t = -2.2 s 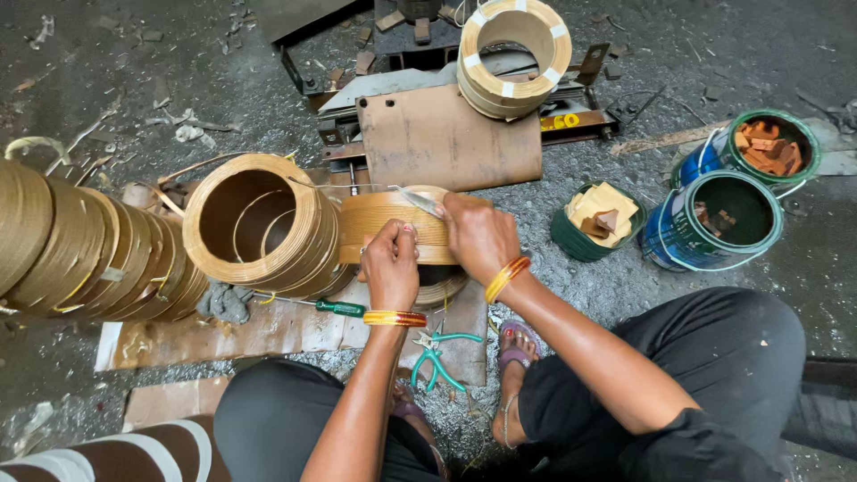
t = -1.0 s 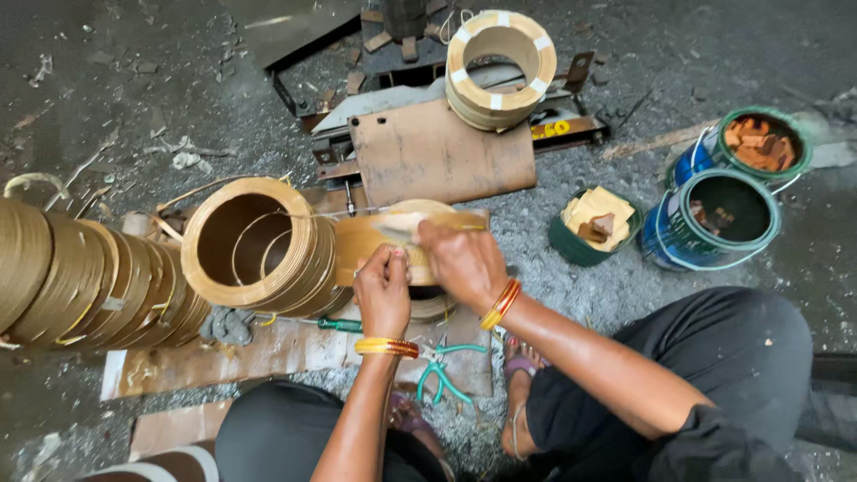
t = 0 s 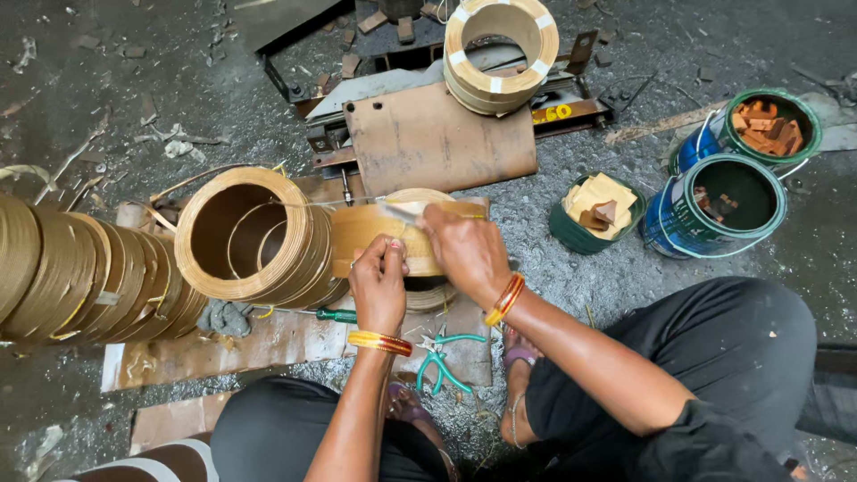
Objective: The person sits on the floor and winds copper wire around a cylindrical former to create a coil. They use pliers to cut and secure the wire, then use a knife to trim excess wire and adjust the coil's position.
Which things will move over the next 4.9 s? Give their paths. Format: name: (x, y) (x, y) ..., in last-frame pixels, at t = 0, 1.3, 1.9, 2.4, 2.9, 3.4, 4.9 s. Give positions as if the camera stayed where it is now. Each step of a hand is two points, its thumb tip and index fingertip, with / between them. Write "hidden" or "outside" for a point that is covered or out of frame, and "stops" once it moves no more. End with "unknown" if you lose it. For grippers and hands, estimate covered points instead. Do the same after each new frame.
paper-wrapped wire coil: (406, 233) (406, 233) (406, 233) (417, 245) (391, 234) (383, 210) (409, 222)
steel knife: (418, 221) (531, 225) (509, 231) (503, 309) (499, 269) (516, 235) hidden
left hand: (396, 242)/(403, 260) (397, 214)/(390, 216) (365, 253)/(340, 261) (395, 212)/(381, 216) (418, 266)/(381, 270) (413, 285)/(390, 253) (351, 433)/(351, 431)
right hand: (417, 232)/(427, 236) (524, 221)/(527, 237) (506, 234)/(507, 241) (495, 266)/(468, 294) (476, 246)/(472, 262) (501, 229)/(503, 231) (466, 347)/(473, 332)

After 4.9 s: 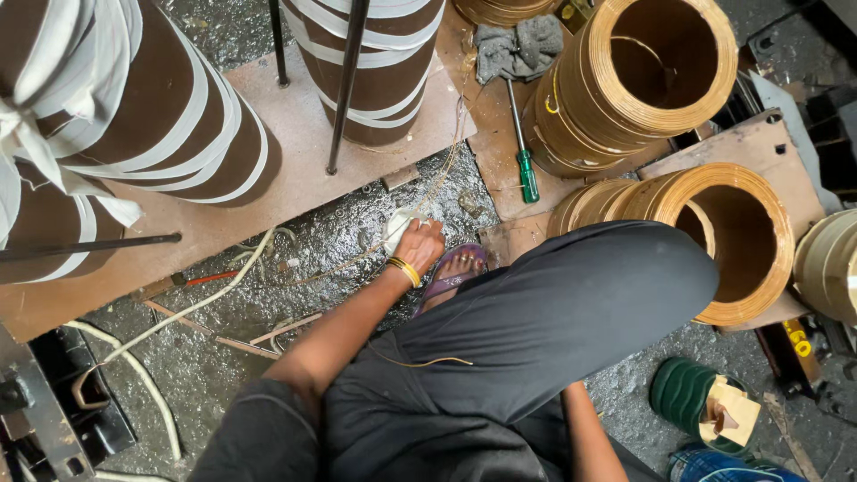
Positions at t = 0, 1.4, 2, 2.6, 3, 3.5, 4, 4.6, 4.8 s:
steel knife: hidden hidden (820, 393) (752, 426) (758, 453) (706, 450) (735, 435) (679, 357) (717, 377)
thin length of wire: (388, 245) (650, 387) (683, 343) (631, 384) (630, 400) (598, 422) (577, 367) (563, 323) (599, 294)
left hand: (433, 244)/(434, 243) (657, 393)/(667, 399) (721, 371)/(709, 375) (638, 386)/(644, 393) (645, 409)/(636, 409) (608, 426)/(599, 429) (579, 366)/(592, 354) (607, 318)/(616, 330) (599, 291)/(624, 299)
right hand: (534, 322)/(545, 322) (594, 335)/(632, 344) (710, 361)/(715, 349) (631, 379)/(616, 375) (637, 401)/(609, 404) (597, 419)/(580, 429) (635, 408)/(632, 407) (641, 359)/(640, 359) (635, 316)/(639, 312)

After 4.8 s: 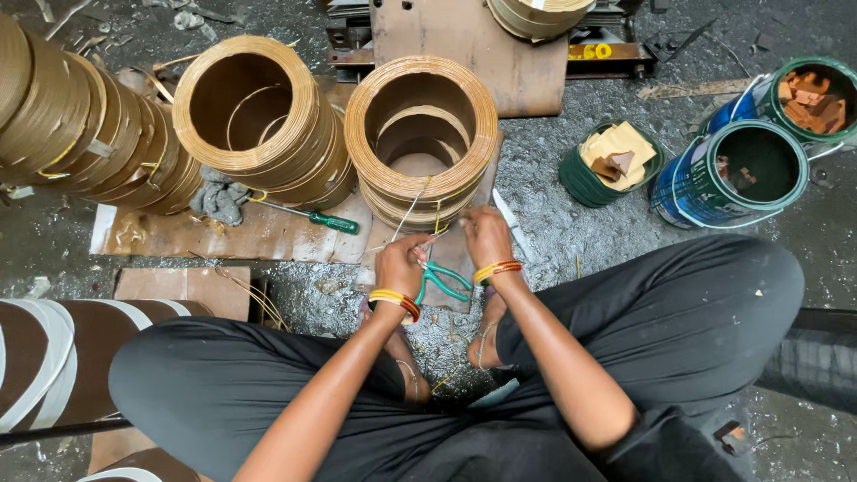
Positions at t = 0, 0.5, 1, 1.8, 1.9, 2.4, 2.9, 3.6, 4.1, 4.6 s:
thin length of wire: (412, 254) (410, 230) (416, 223) stops
left hand: (411, 252)/(429, 236) (401, 227)/(418, 213) (420, 219)/(420, 211) (422, 216)/(418, 211) (421, 217)/(418, 211) (420, 216)/(418, 212) (417, 216)/(417, 212) stops
right hand: (465, 221)/(465, 214) (439, 221)/(431, 225) (434, 217)/(426, 227) (433, 218)/(426, 228) (433, 220)/(428, 230) (437, 224)/(440, 213) (432, 220)/(434, 220) (420, 222)/(431, 217) (426, 218)/(425, 223) (420, 223)/(433, 221)

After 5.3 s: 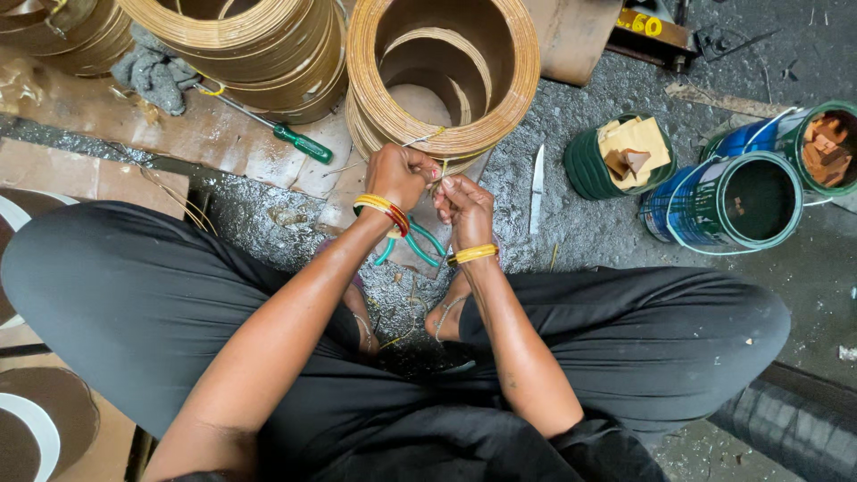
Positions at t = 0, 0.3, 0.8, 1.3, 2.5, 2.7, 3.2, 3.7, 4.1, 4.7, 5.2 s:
teal needle-nose pliers: (386, 248) (386, 248) hidden hidden (467, 221) (465, 229) (463, 232) (469, 223) (471, 218) (461, 238) (477, 234)
right hand: (448, 179)/(439, 188) (410, 246)/(417, 221) (404, 242)/(407, 236) (396, 263)/(396, 244) (460, 234)/(468, 228) (453, 232)/(455, 253) (461, 231)/(453, 252) (464, 238)/(487, 221) (472, 235)/(491, 226) (477, 245)/(461, 254) (479, 250)/(495, 218)

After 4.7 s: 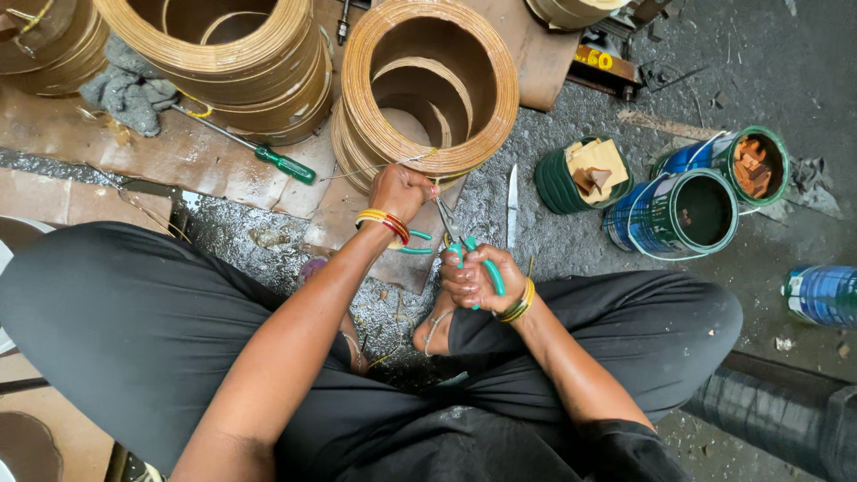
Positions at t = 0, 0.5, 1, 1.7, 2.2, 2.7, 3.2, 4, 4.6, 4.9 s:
teal needle-nose pliers: (461, 248) (461, 248) (459, 233) (459, 234) (464, 228) (464, 230) (459, 235) (458, 247) (411, 273) (405, 265)
teal wire cutters: (412, 241) (412, 241) (412, 241) (412, 241) (412, 241) (412, 241) (412, 241) (412, 241) (445, 235) (458, 232)
right hand: (472, 255)/(458, 263) (465, 263)/(479, 232) (461, 252)/(489, 210) (475, 241)/(491, 216) (481, 238)/(501, 202) (477, 240)/(497, 205) (460, 247)/(477, 233) (462, 237)/(431, 256) (412, 262)/(421, 241) (399, 248)/(394, 238)

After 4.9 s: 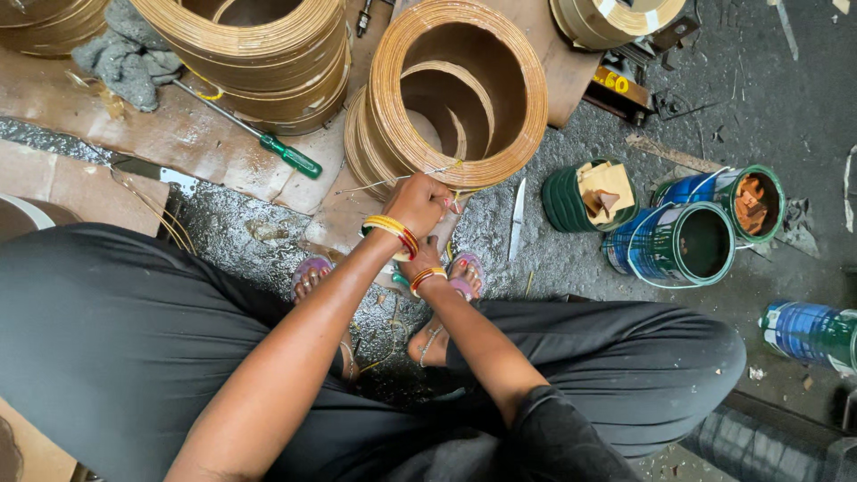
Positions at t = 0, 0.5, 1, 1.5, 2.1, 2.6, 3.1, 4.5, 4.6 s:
teal wire cutters: (468, 250) (489, 247) (483, 224) (482, 224) (457, 261) (470, 221) stops
thin length of wire: (450, 205) (452, 205) (449, 209) (448, 211) (448, 210) (448, 208) (448, 208) (425, 227) (402, 246)
left hand: (441, 205)/(453, 206) (445, 206)/(453, 204) (441, 209)/(454, 204) (445, 206)/(454, 207) (441, 209)/(450, 210) (443, 200)/(451, 209) (438, 204)/(444, 216) (436, 222)/(446, 230) (427, 226)/(440, 236)
right hand: (399, 254)/(395, 243) (486, 258)/(478, 257) (477, 238)/(471, 225) (477, 239)/(469, 225) (454, 278)/(462, 272) (458, 219)/(457, 200) (455, 210)/(449, 198) (448, 189)/(436, 196) (451, 191)/(439, 198)

